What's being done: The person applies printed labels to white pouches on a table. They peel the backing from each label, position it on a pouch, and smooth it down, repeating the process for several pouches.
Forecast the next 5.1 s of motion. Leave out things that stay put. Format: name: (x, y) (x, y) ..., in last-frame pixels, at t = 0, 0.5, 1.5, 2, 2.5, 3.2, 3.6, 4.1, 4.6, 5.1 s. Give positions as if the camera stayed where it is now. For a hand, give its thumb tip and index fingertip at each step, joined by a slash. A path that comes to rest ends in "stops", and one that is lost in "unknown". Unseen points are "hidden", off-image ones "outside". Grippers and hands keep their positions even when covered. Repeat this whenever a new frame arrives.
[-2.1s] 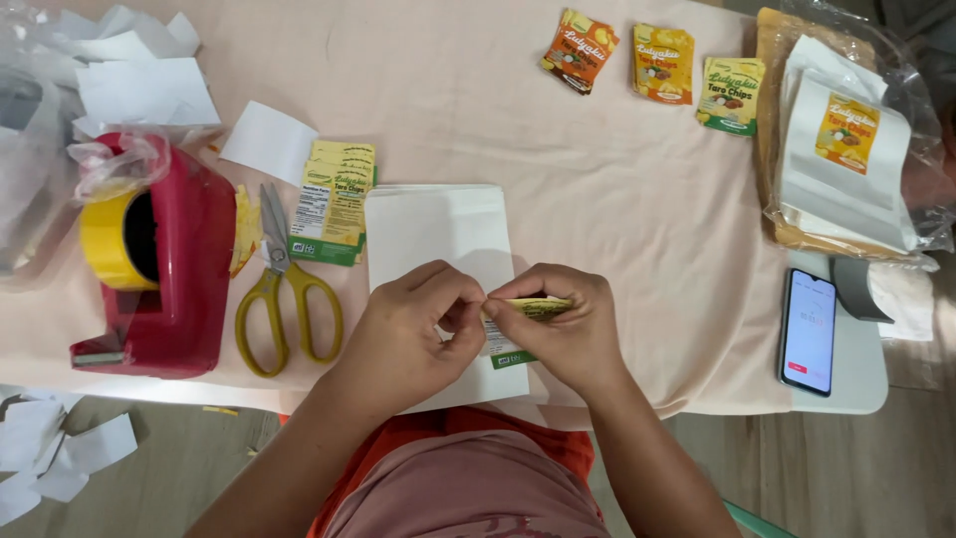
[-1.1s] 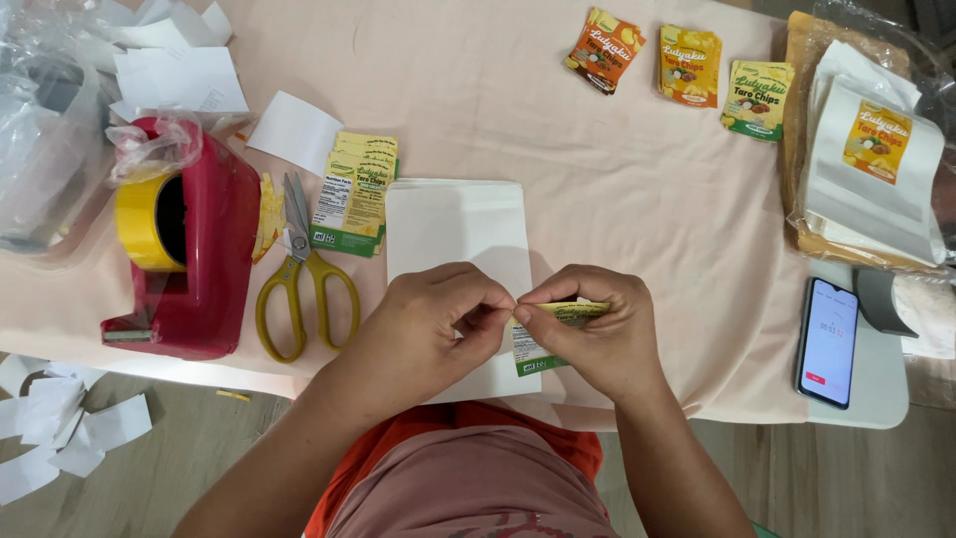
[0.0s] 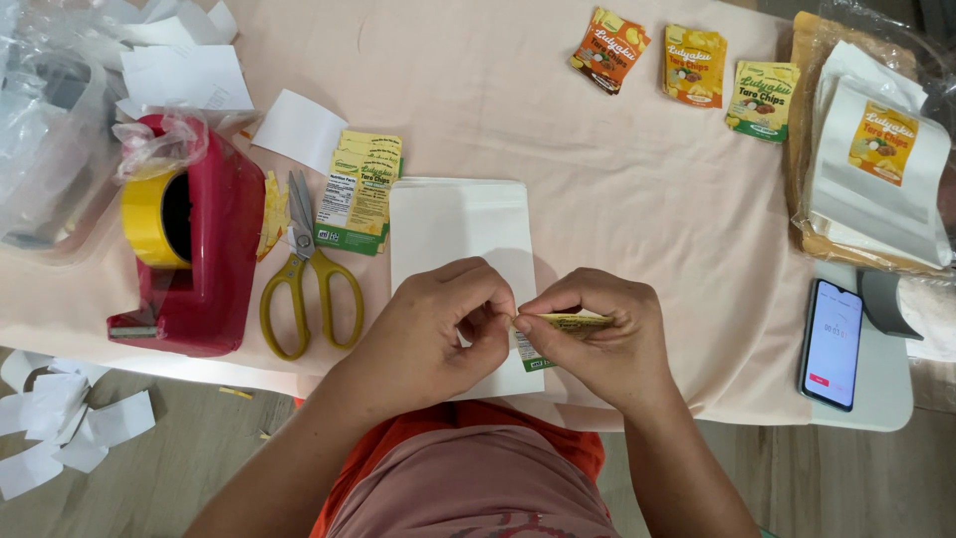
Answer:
yellow and green printed label: (547, 329) (492, 265) (521, 264) (504, 223) (475, 293) (460, 275) stops
left hand: (507, 324)/(502, 326) (525, 321)/(528, 325) (469, 258)/(459, 254) (466, 235)/(487, 206) (452, 280)/(451, 282) (427, 268)/(432, 259) (427, 270)/(435, 258) (429, 271)/(438, 256) (428, 270)/(437, 255) (441, 274)/(449, 242)
right hand: (524, 320)/(528, 316) (521, 318)/(533, 262) (525, 295)/(519, 277) (528, 292)/(539, 215) (463, 277)/(476, 274) (473, 263)/(477, 258) (479, 265)/(475, 259) (481, 263)/(474, 256) (480, 265)/(472, 256) (480, 274)/(462, 238)

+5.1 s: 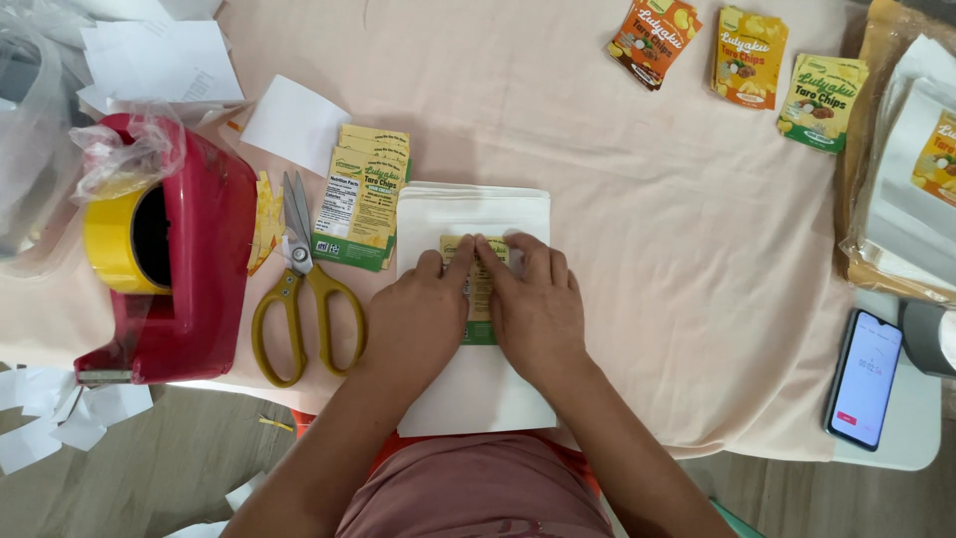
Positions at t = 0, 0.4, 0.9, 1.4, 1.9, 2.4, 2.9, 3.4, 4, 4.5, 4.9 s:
yellow and green printed label: (476, 290) (479, 295) (476, 293) (468, 308) (483, 298) (483, 298) (547, 250) (706, 232) stops
white pouch: (476, 314) (476, 314) (476, 314) (476, 314) (476, 314) (484, 316) (548, 277) (706, 257) stops
white label backing paper: hidden hidden hidden (471, 452) (189, 50) (294, 37) stops
left hand: (456, 286)/(466, 249) (432, 306)/(431, 262) (431, 340)/(454, 321) (440, 427)/(467, 429) (184, 100)/(144, 89) (436, 338)/(422, 291) (440, 321)/(433, 258) (380, 196)/(319, 149) (395, 190)/(328, 145) (386, 181)/(326, 127) (393, 177)/(334, 111)
right hand: (498, 285)/(481, 244) (512, 284)/(509, 243) (445, 263)/(420, 262) (442, 281)/(427, 262) (536, 318)/(561, 253) (528, 366)/(563, 294) (605, 307)/(658, 240) (741, 281)/(793, 235) (389, 342)/(402, 305) (409, 346)/(424, 318) (411, 347)/(432, 321)

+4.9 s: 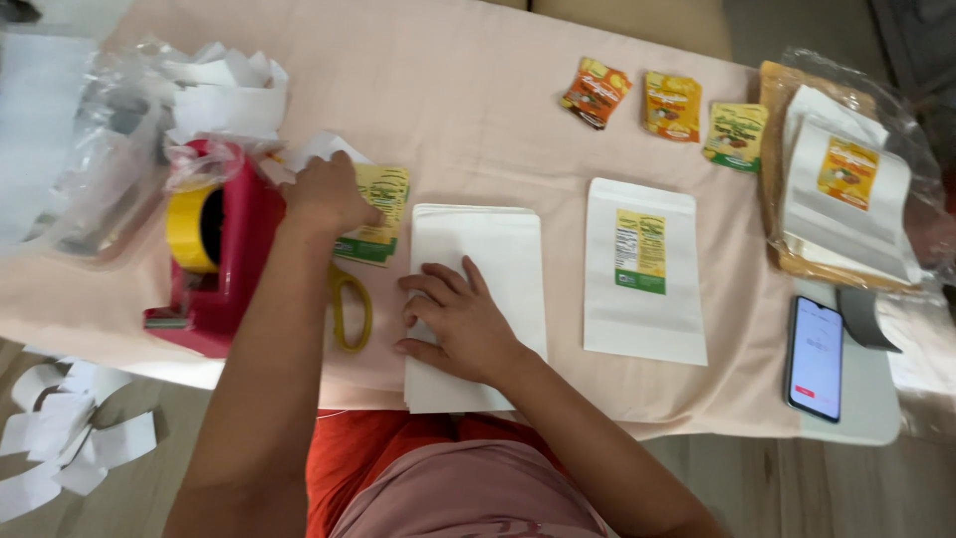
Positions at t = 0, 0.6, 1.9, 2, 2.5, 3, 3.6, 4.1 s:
yellow and green printed label: (373, 214) (388, 217) (378, 226) (377, 226) (379, 230) (494, 335) (563, 341) (525, 355)
left hand: (386, 220)/(342, 173) (388, 217)/(353, 174) (388, 215)/(344, 166) (388, 216)/(348, 172) (380, 212)/(370, 166) (472, 280)/(472, 264) (490, 311)/(494, 307) (490, 327)/(500, 326)
right hand: (399, 346)/(416, 325) (409, 347)/(424, 326) (410, 356)/(427, 334) (409, 356)/(427, 333) (408, 353)/(423, 333) (495, 285)/(506, 264) (494, 309)/(505, 286) (504, 324)/(516, 309)

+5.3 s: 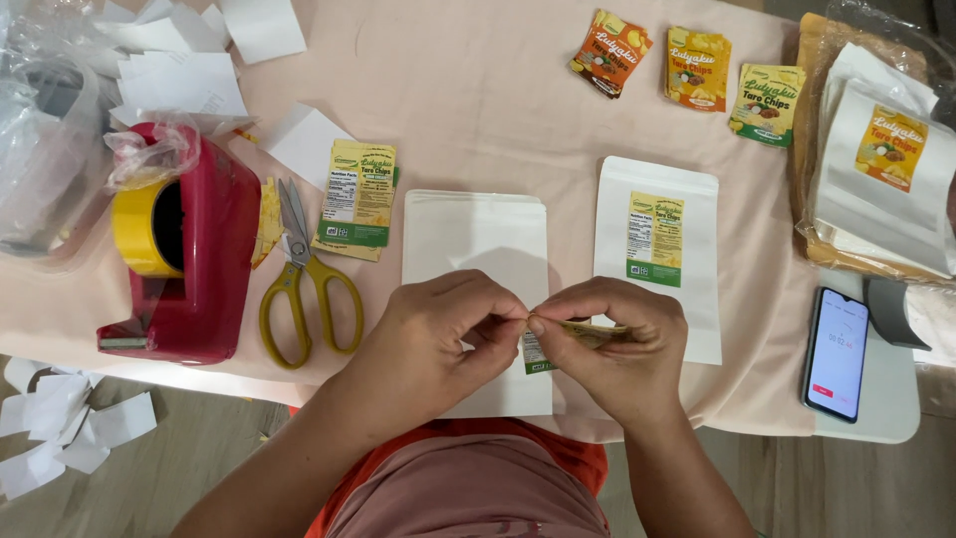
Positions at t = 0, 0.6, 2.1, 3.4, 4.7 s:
yellow and green printed label: (553, 341) (564, 344) (510, 267) (493, 298) (476, 290)
left hand: (517, 324)/(519, 330) (511, 326)/(523, 330) (485, 295)/(490, 298) (475, 286)/(484, 280) (450, 282)/(454, 269)
right hand: (535, 321)/(543, 316) (533, 326)/(546, 318) (525, 310)/(529, 294) (489, 291)/(496, 280) (498, 282)/(490, 276)

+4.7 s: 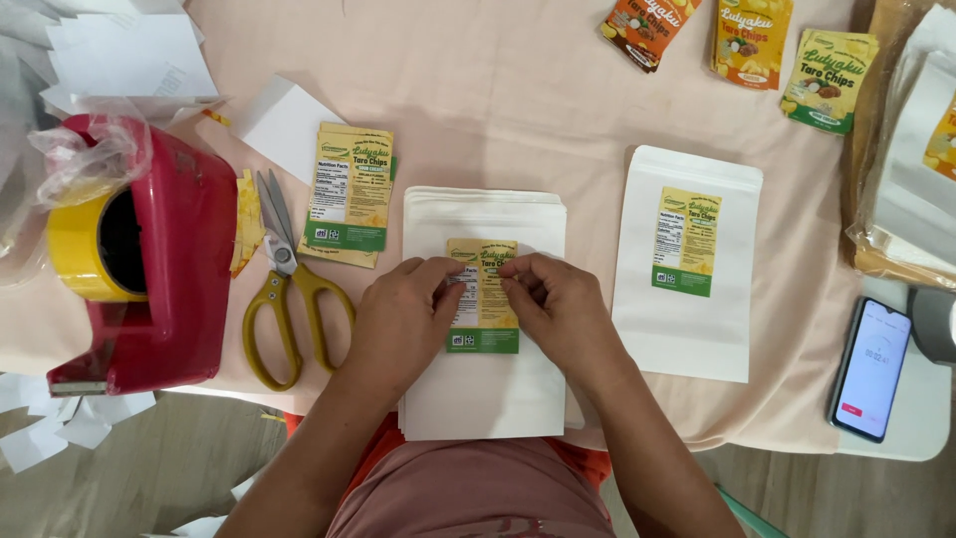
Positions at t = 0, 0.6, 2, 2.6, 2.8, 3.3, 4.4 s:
yellow and green printed label: (482, 296) (485, 296) (478, 282) (478, 282) (478, 282) (477, 273) (482, 287)
left hand: (453, 286)/(457, 269) (453, 286)/(458, 269) (638, 303)/(652, 264) (686, 312)/(699, 287) (465, 335)/(467, 310) (449, 306)/(456, 305) (112, 74)/(53, 27)
right hand: (508, 287)/(499, 280) (512, 286)/(502, 272) (345, 306)/(335, 275) (255, 379)/(247, 365) (486, 294)/(473, 293) (466, 216)/(446, 247) (527, 298)/(574, 227)

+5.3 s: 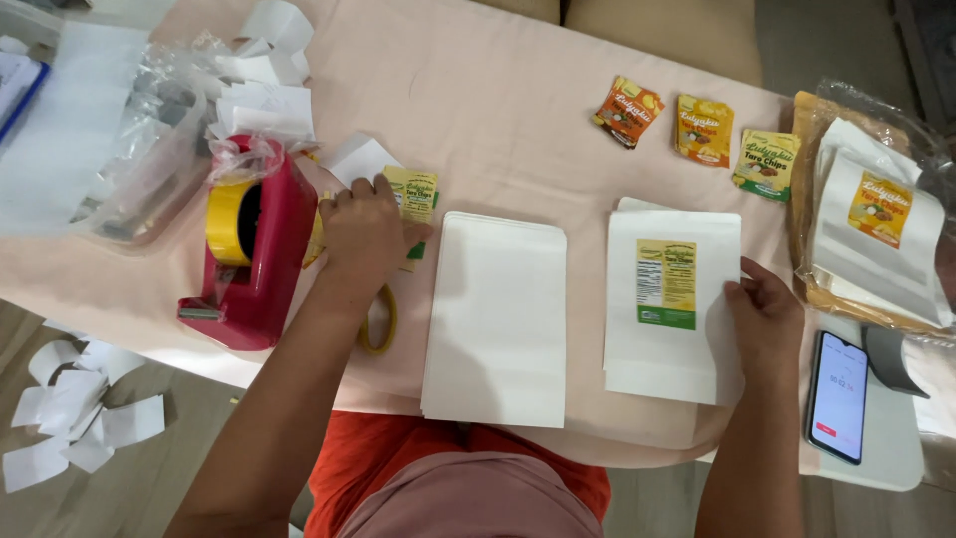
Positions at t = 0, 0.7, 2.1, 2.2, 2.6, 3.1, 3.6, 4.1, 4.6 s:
yellow and green printed label: (666, 284) (680, 298) stops
yellow and green printed label: (411, 209) (428, 195) (563, 389) (563, 389) (565, 382) (575, 390) (578, 392) (548, 311) (533, 303)
white pouch: (674, 306) (688, 319) stops
left hand: (429, 229)/(378, 181) (420, 211)/(409, 188) (535, 361)/(533, 361) (537, 360)/(535, 363) (528, 363)/(528, 365) (539, 370)/(548, 374) (536, 372)/(543, 372) (560, 363)/(549, 369) (551, 360)/(524, 332)
right hand: (734, 287)/(745, 265) (538, 318)/(555, 273) (541, 359)/(548, 349) (544, 357)/(552, 352) (547, 359)/(562, 355) (550, 369)/(573, 357) (550, 370)/(575, 356) (548, 363)/(563, 321) (540, 340)/(543, 327)

